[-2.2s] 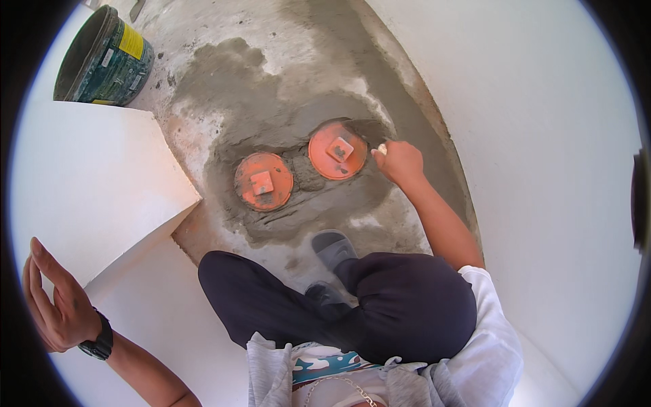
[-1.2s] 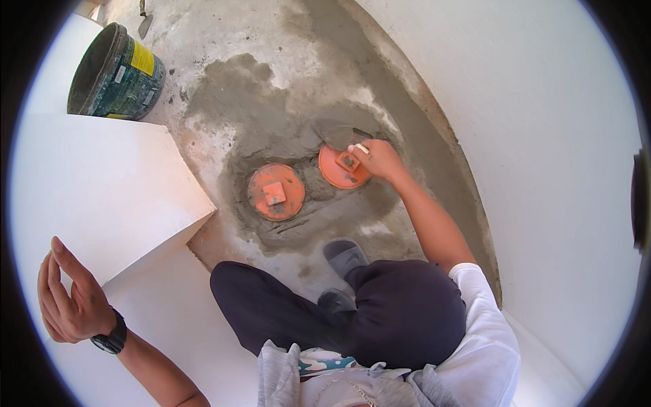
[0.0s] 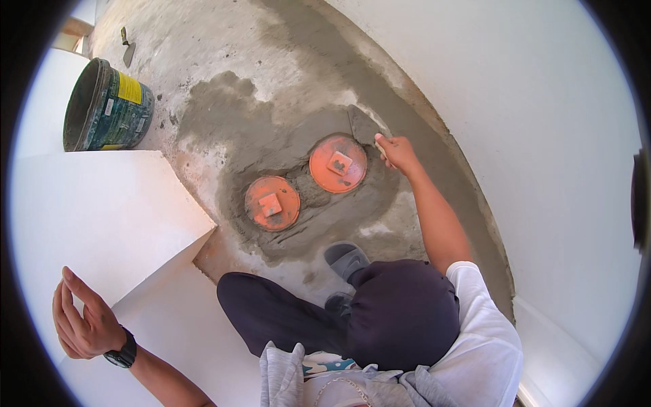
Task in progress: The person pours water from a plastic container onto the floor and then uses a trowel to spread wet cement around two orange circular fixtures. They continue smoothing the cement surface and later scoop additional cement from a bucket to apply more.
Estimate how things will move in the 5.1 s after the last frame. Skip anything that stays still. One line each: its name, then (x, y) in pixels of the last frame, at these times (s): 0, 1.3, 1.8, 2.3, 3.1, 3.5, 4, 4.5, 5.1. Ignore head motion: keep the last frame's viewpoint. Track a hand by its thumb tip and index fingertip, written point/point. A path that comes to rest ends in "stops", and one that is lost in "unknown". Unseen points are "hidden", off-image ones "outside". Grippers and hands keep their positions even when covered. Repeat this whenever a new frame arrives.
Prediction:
pointed trowel with pale handle: (367, 130) (368, 151) (381, 159) (392, 162) (399, 130) (391, 137) (407, 144) (354, 150) (337, 109)
left hand: (62, 268)/(63, 279) (62, 267)/(63, 279) (62, 270)/(64, 282) (67, 274)/(68, 285) (88, 280)/(81, 278) (84, 284)/(79, 286) (86, 282)/(83, 294) (96, 282)/(99, 301) (135, 346)/(138, 358)
right hand: (381, 137)/(385, 155) (369, 171)/(380, 170) (383, 177)/(394, 178) (392, 180)/(403, 182) (404, 139)/(406, 148) (396, 146)/(401, 161) (413, 153)/(418, 165) (363, 190)/(368, 175) (338, 144)/(347, 141)

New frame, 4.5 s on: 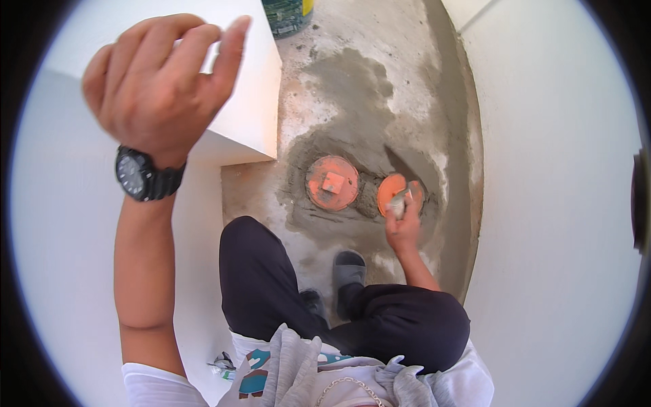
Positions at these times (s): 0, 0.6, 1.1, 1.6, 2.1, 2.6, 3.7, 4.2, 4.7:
pointed trowel with pale handle: (404, 173) (421, 135) (338, 9) outside (511, 83) (545, 161) (275, 74) (264, 190) (324, 202)
dark green bucket with yellow label: (287, 14) (287, 14) (287, 14) outside (437, 96) (401, 243) (127, 102) (156, 182) (185, 232)
clear plastic container: hidden hidden hidden hidden hidden (272, 300) (186, 273) (166, 333) (166, 290)
left hand: (233, 23)/(205, 35) (248, 64)/(225, 75) (230, 89)/(221, 85) (247, 133)/(244, 125) (319, 234)/(332, 229) (247, 300)/(247, 297) (182, 307)/(187, 308) (151, 379)/(156, 376) (140, 338)/(137, 332)
right hand: (388, 205)/(398, 199) (403, 157)/(407, 162) (304, 2)/(305, 5) outside (509, 83)/(504, 88) (552, 170)/(539, 180) (272, 103)/(258, 111) (262, 174)/(251, 178) (321, 219)/(314, 225)

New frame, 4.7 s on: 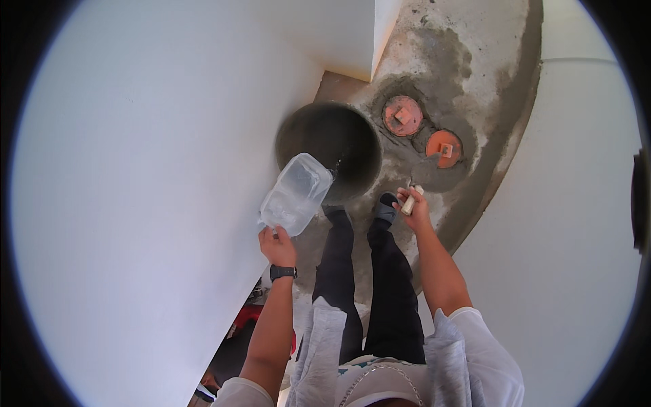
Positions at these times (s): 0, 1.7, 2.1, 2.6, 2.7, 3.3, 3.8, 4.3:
pointed trowel with pale handle: (417, 179) (385, 183) (375, 198) (364, 184) (367, 184) (370, 191) (384, 195) (408, 223)
dark green bucket with yellow label: (329, 151) (329, 151) (329, 151) (329, 151) (329, 151) (329, 151) (329, 151) (353, 189)
clear plastic container: (297, 193) (307, 200) (309, 203) (306, 281) (308, 268) (313, 231) stops
left hand: (277, 225)/(271, 220) (306, 244)/(301, 245) (307, 244)/(302, 247) (299, 297)/(295, 300) (300, 286)/(296, 289) (307, 236)/(304, 228) (283, 178)/(294, 174) (284, 213)/(310, 210)
right hand: (412, 188)/(406, 188) (381, 214)/(393, 218) (375, 229)/(386, 225) (374, 215)/(385, 209) (376, 216)/(387, 210) (376, 225)/(386, 219) (391, 229)/(399, 223) (416, 256)/(422, 252)

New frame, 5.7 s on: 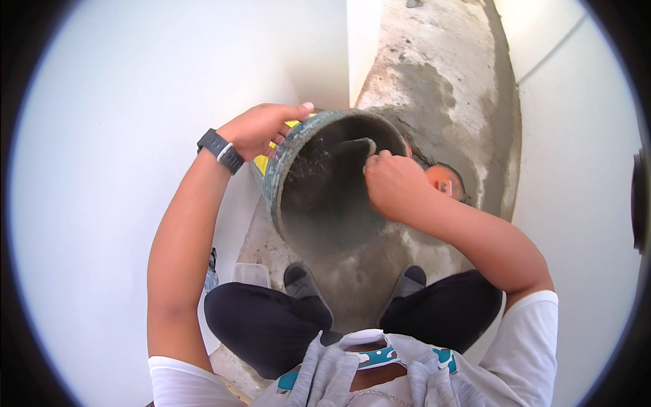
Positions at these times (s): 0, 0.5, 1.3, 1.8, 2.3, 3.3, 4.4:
pointed trowel with pale handle: (358, 146) (307, 131) (337, 148) hidden hidden hidden hidden
dark green bucket with yellow label: (331, 183) (335, 181) (343, 187) stops
left hand: (310, 105)/(307, 127) (303, 86)/(305, 113) (332, 114)/(318, 129) (336, 110)/(311, 134) (344, 112)/(316, 135) (340, 112)/(318, 133) (341, 109)/(321, 128)
right hand: (379, 187)/(378, 176) (319, 158)/(317, 140) (327, 173)/(324, 172) (319, 186)/(322, 178) (324, 190)/(323, 185) (306, 157)/(304, 151) (312, 171)/(309, 167)

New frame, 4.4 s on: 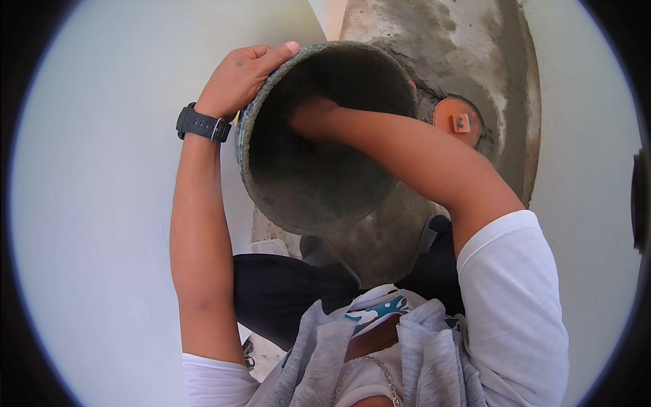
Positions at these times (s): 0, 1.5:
right hand: (300, 127)/(298, 124) (317, 105)/(319, 102)

